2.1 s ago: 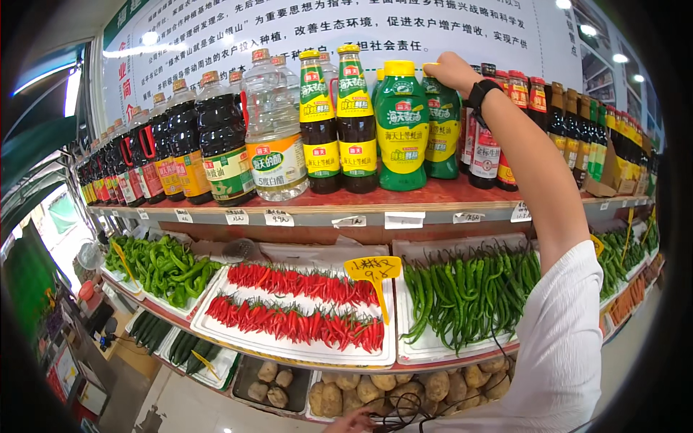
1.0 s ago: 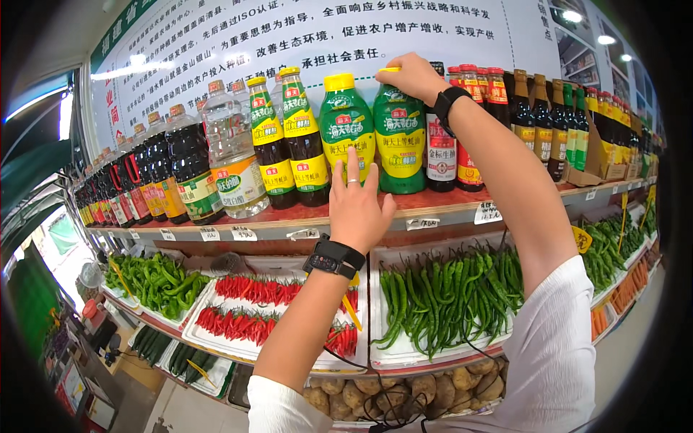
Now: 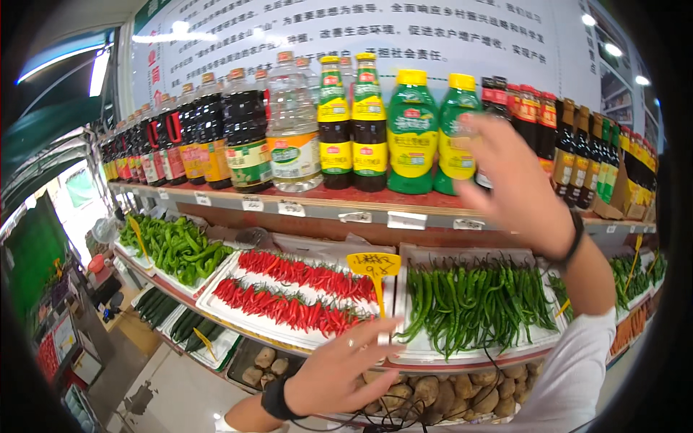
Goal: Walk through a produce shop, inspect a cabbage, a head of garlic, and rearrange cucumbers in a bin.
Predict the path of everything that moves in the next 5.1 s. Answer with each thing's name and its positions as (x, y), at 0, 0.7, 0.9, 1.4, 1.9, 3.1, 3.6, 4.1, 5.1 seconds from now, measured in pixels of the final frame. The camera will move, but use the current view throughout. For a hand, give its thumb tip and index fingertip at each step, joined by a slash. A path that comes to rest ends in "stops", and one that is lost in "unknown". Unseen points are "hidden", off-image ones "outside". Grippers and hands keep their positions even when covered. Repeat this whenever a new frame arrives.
left hand: (392, 370)/(405, 344) outside outside (278, 249)/(267, 220) (273, 177)/(247, 143) (288, 181)/(251, 141) (274, 176)/(235, 141) (254, 167)/(234, 145) (245, 381)/(260, 377)
right hand: (470, 186)/(469, 150) (398, 374)/(406, 362) (408, 404)/(418, 390) outside outside outside outside outside outside/(341, 428)

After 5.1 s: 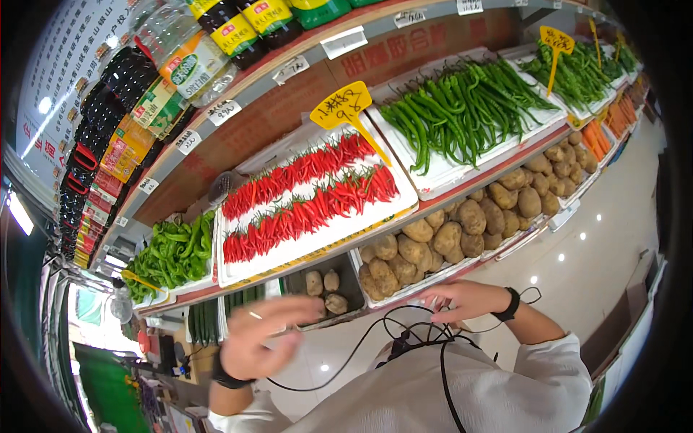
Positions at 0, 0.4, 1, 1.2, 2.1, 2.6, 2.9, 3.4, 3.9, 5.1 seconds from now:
left hand: (302, 325)/(312, 309) (418, 367)/(421, 354) (405, 377)/(408, 370) (391, 396)/(395, 389) (321, 423)/(324, 418) (277, 405)/(282, 403) (262, 395)/(263, 392) (219, 346)/(219, 342) (234, 346)/(228, 344) (224, 341)/(223, 341)
right hand: (436, 322)/(426, 302) (444, 337)/(431, 322) (431, 335)/(422, 327) (413, 347)/(404, 347) (313, 381)/(316, 386) (270, 364)/(273, 369) (265, 354)/(265, 359) (269, 347)/(266, 352) (257, 353)/(253, 358) (229, 345)/(236, 340)

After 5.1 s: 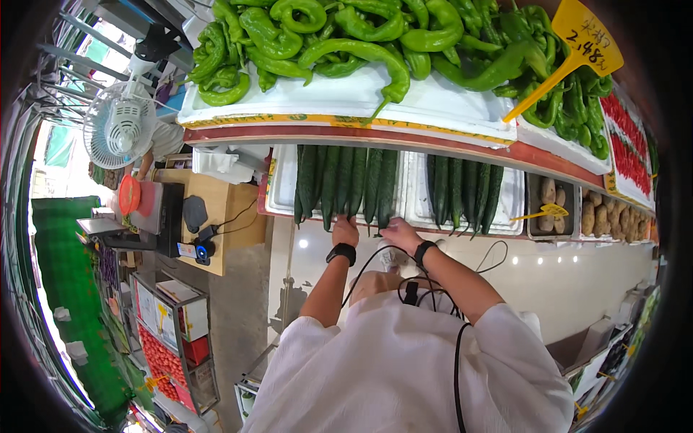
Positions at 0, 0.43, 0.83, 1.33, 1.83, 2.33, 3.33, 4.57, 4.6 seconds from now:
left hand: (354, 218)/(344, 216) (354, 222)/(342, 220) (375, 237)/(365, 240) (368, 224)/(369, 233) (365, 224)/(369, 233) (321, 224)/(320, 223) (308, 184)/(295, 180) (302, 204)/(291, 198) (302, 204)/(291, 198)
right hand: (379, 232)/(386, 223) (380, 231)/(388, 227) (381, 229)/(389, 225) (381, 229)/(392, 217) (379, 231)/(396, 204) (384, 231)/(400, 207) (383, 222)/(394, 218) stops

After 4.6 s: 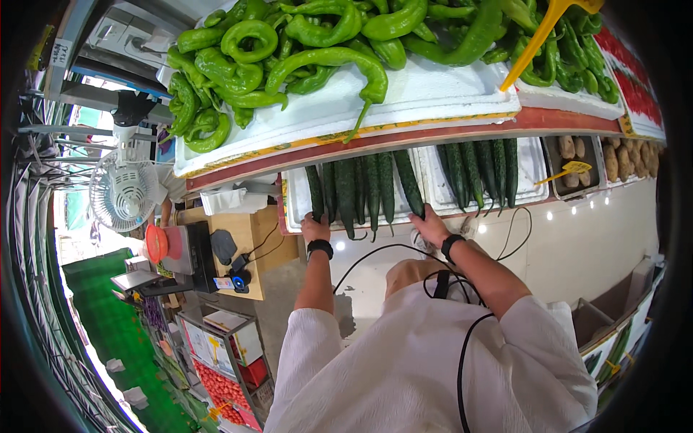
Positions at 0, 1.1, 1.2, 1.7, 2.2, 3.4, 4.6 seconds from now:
dark green cucumber: (408, 182) (411, 180) (411, 180) (387, 184) (383, 177) (378, 186) (378, 186)
dark green cucumber: (314, 191) (365, 180) (363, 180) (367, 184) (367, 184) (367, 184) hidden
dark green cucumber: (329, 192) (329, 192) (329, 192) (329, 192) (329, 192) (328, 185) (350, 184)
left hand: (324, 217)/(311, 214) (370, 207)/(358, 195) (370, 209)/(358, 196) (396, 197)/(388, 197) (391, 195)/(372, 189) (333, 203)/(325, 203) (353, 202)/(341, 203)
right hand: (410, 216)/(419, 214) (410, 208)/(413, 201) (410, 208)/(413, 200) (394, 221)/(399, 205) (393, 227)/(393, 210) (405, 227)/(397, 217) (406, 227)/(400, 220)

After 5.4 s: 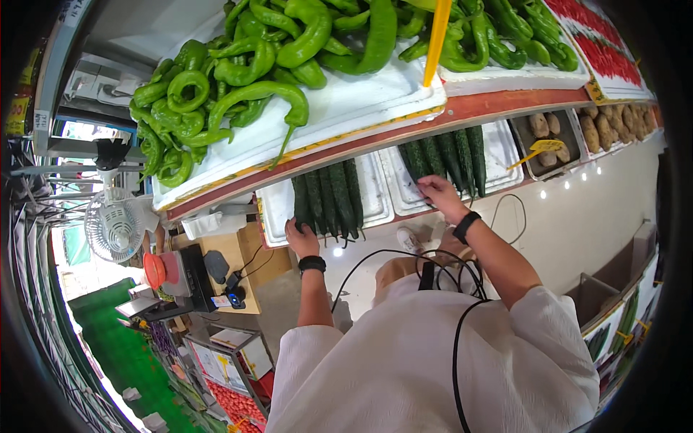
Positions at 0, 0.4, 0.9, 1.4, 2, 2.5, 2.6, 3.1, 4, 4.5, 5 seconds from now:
dark green cucumber: (301, 200) (299, 197) (300, 196) (302, 195) (311, 191) (313, 188) (313, 188) hidden hidden hidden hidden
bumpy green cucumber: (476, 158) (476, 158) (476, 158) (476, 158) (476, 158) (476, 158) (480, 144) (481, 141) (488, 143) (494, 142) (486, 142)
dark green cucumber: hidden hidden hidden hidden hidden hidden hidden (402, 157) (402, 157) (402, 157) (386, 162)
left hand: (303, 223)/(294, 218) (307, 214)/(294, 210) (308, 211)/(294, 210) (309, 206)/(296, 205) (312, 204)/(303, 202) (301, 208)/(299, 204) (316, 207)/(315, 200) (400, 192)/(389, 182) (427, 180)/(416, 178) (419, 174)/(406, 177) (396, 183)/(382, 184)
right hand: (422, 188)/(418, 184) (429, 198)/(424, 194) (424, 203)/(420, 200) (422, 204)/(418, 201) (420, 205)/(417, 202) (464, 174)/(464, 167) (470, 173)/(475, 163) (467, 176)/(481, 166) (465, 171)/(476, 164) (455, 175)/(466, 167) (469, 169)/(479, 162)

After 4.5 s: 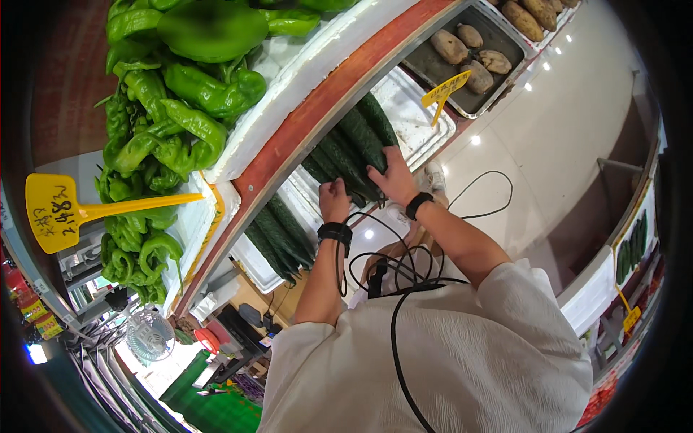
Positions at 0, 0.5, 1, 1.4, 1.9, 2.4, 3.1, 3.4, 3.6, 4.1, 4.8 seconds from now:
bumpy green cucumber: (379, 122) (376, 123) (375, 121) (379, 122) (388, 115) (337, 168) (266, 244) (258, 241) (263, 236) (269, 249) (269, 249)
dark green cucumber: (317, 171) (318, 176) (318, 178) (315, 182) (346, 162) (351, 167) hidden hidden hidden hidden hidden
left hand: (342, 180)/(335, 186) (338, 190)/(329, 194) (330, 189)/(334, 195) (322, 188)/(332, 193) (363, 169)/(355, 178) (331, 204)/(334, 205) (343, 313)/(342, 309) (355, 329)/(355, 327) (349, 329)/(349, 326) (298, 295)/(299, 291) (302, 260)/(296, 259)
right hand: (369, 170)/(380, 152) (386, 150)/(395, 136) (388, 149)/(396, 134) (393, 144)/(397, 134) (391, 135)/(398, 133) unknown

